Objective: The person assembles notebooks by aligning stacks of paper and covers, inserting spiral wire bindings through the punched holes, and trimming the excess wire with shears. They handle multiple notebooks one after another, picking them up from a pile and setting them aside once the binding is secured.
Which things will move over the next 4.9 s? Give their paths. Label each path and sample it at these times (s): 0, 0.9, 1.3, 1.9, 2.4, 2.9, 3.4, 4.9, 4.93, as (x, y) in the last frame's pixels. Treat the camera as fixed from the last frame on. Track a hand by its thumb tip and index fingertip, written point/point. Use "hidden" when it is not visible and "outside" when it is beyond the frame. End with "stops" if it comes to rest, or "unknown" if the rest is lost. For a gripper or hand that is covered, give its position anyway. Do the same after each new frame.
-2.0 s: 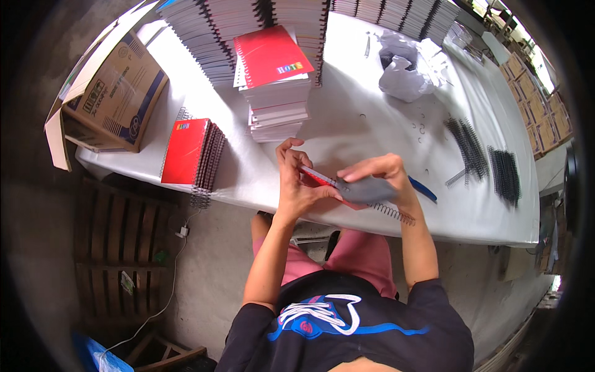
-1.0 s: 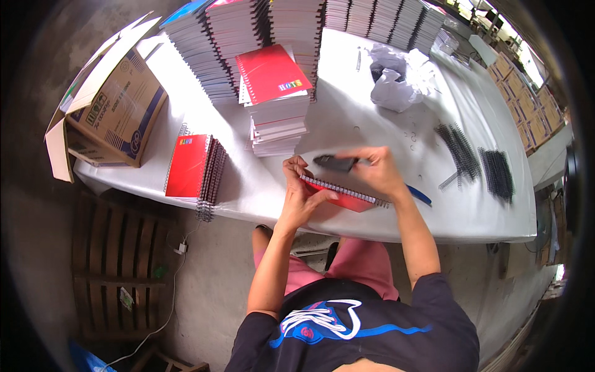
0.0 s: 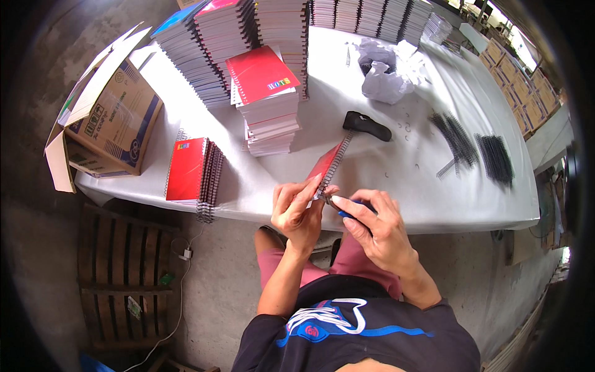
red spiral-bound notebook: (325, 169) (209, 202) (193, 165) (182, 167) stops
blue-handled wire cutters: (346, 208) (411, 183) stops
thick stack of unbound red-covered notebooks: (263, 81) (263, 81) (263, 81) (263, 81) (278, 79) (290, 77) (323, 84) (355, 112) (355, 111)
left hand: (323, 191)/(318, 175) (173, 238)/(166, 225) (171, 189)/(169, 183) (196, 137)/(188, 118) (233, 70)/(245, 77) (243, 102)/(242, 86) (252, 101)/(239, 90) (266, 82)/(255, 88) (264, 80)/(254, 88)
right hand: (346, 224)/(338, 202) (240, 184)/(237, 141) (206, 143)/(203, 126) (311, 80)/(306, 63) (286, 64)/(275, 77) (312, 75)/(304, 73) (352, 95)/(332, 80) (378, 120)/(377, 115) (378, 121)/(377, 115)

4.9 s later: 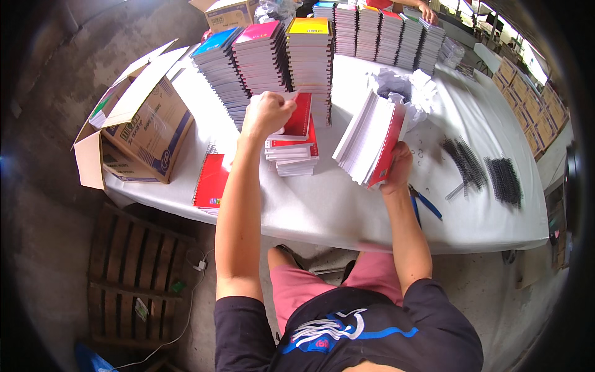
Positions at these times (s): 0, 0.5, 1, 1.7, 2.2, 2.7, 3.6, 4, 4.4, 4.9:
thick stack of unbound red-covered notebooks: (372, 139) (398, 151) (392, 179) (378, 175) (333, 204) (350, 197) (318, 204) (320, 206) (322, 198) (320, 194)
left hand: (293, 107)/(283, 114) (343, 148)/(339, 146) (352, 194)/(361, 175) (312, 232)/(280, 204) (341, 226)/(303, 183) (349, 235)/(320, 190) (324, 224)/(254, 191) (323, 229)/(256, 182) (330, 220)/(259, 179) (329, 211)/(289, 180)
right hand: (392, 148)/(391, 143) (410, 155)/(387, 125) (413, 191)/(395, 163) (398, 190)/(387, 140) (346, 223)/(326, 176) (355, 248)/(359, 155) (323, 234)/(346, 175) (327, 243)/(344, 169) (336, 217)/(367, 146) (338, 218)/(354, 160)

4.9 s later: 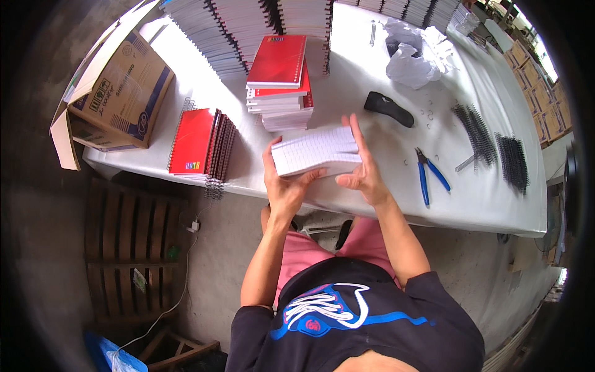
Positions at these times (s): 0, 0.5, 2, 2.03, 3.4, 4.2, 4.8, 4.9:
thick stack of unbound red-covered notebooks: (316, 153) (307, 138) (311, 143) stops
white plastic stool: hidden hidden (316, 271) (316, 271) (316, 271) (388, 307) (375, 327) (378, 324)
left hand: (326, 174)/(279, 137) (313, 167)/(264, 126) (245, 269)/(251, 250) (248, 265)/(253, 243) (280, 198)/(260, 184) (328, 272)/(320, 256) (327, 273)/(326, 258) (329, 272)/(330, 259)
right hand: (337, 184)/(357, 115) (340, 196)/(393, 127) (354, 183)/(405, 142) (353, 182)/(405, 142) (309, 320)/(316, 313) (337, 306)/(336, 304) (336, 314)/(342, 307) (329, 301)/(333, 293)

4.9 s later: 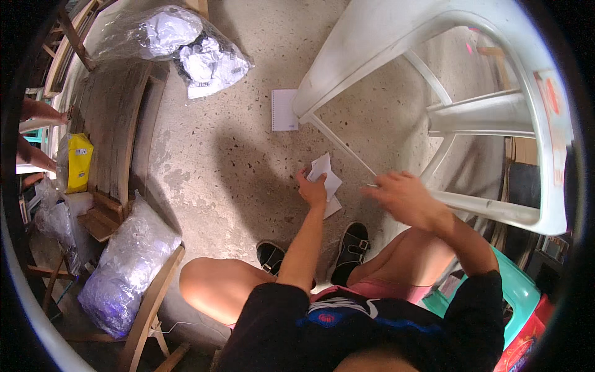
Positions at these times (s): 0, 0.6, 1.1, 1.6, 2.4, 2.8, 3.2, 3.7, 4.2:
loose bunch of punched sheets: (324, 182) (326, 200) (326, 199) (321, 186) hidden hidden hidden hidden hidden
thin pad of lined punched sheets: (284, 110) (284, 110) (285, 109) (263, 89) hidden hidden hidden hidden hidden
left hand: (325, 175)/(301, 169) (330, 214)/(314, 204) (333, 211)/(315, 204) (321, 189)/(314, 186) unknown
right hand: (386, 202)/(367, 190) (281, 106)/(283, 91) (290, 113)/(290, 83) (270, 94)/(270, 87) unknown

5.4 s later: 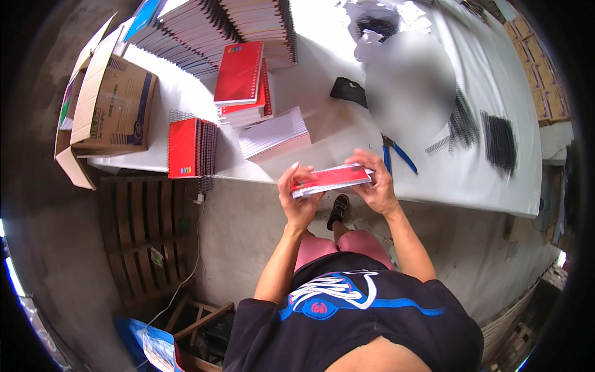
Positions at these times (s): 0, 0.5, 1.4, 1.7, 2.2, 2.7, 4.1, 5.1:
loose bunch of punched sheets: (332, 180) (324, 158) (310, 215) (269, 195) (297, 190) (297, 199) (296, 148) (295, 144)
loose red cover with white back: hidden hidden hidden (279, 155) (279, 155) (280, 147) (340, 143) (300, 177)
left hand: (329, 185)/(293, 162) (329, 170)/(291, 151) (291, 231)/(284, 226) (269, 206)/(260, 210) (288, 194)/(274, 192) (287, 198)/(280, 197) (279, 157)/(271, 147) (273, 156)/(274, 145)
right hand: (345, 186)/(354, 150) (337, 164)/(354, 124) (337, 190)/(331, 186) (299, 157)/(291, 135) (304, 147)/(302, 141) (315, 142)/(307, 140) (367, 143)/(371, 140) (320, 199)/(299, 207)

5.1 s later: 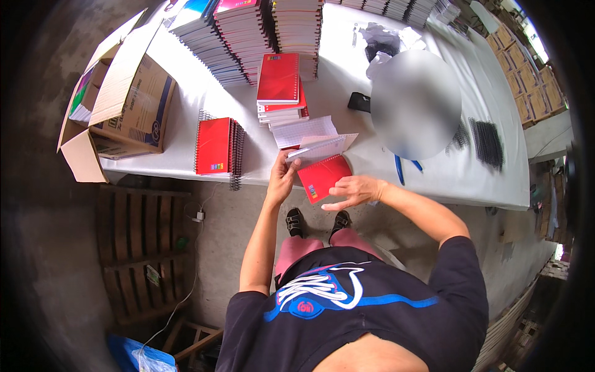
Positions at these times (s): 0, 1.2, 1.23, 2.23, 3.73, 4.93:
thick stack of unbound red-covered notebooks: (304, 132) (304, 132) (304, 132) (303, 141) (319, 149) (341, 120)
loose red cover with white back: (324, 178) (322, 160) (322, 161) hidden hidden hidden
left hand: (299, 160)/(298, 149) (306, 170)/(299, 159) (307, 170)/(299, 161) (308, 165)/(263, 138) (322, 171)/(288, 153) (343, 139)/(334, 121)
right hand: (341, 199)/(324, 206) (348, 180)/(332, 173) (348, 178)/(340, 162) (365, 188)/(370, 167) (378, 220)/(378, 215) (439, 142)/(434, 136)

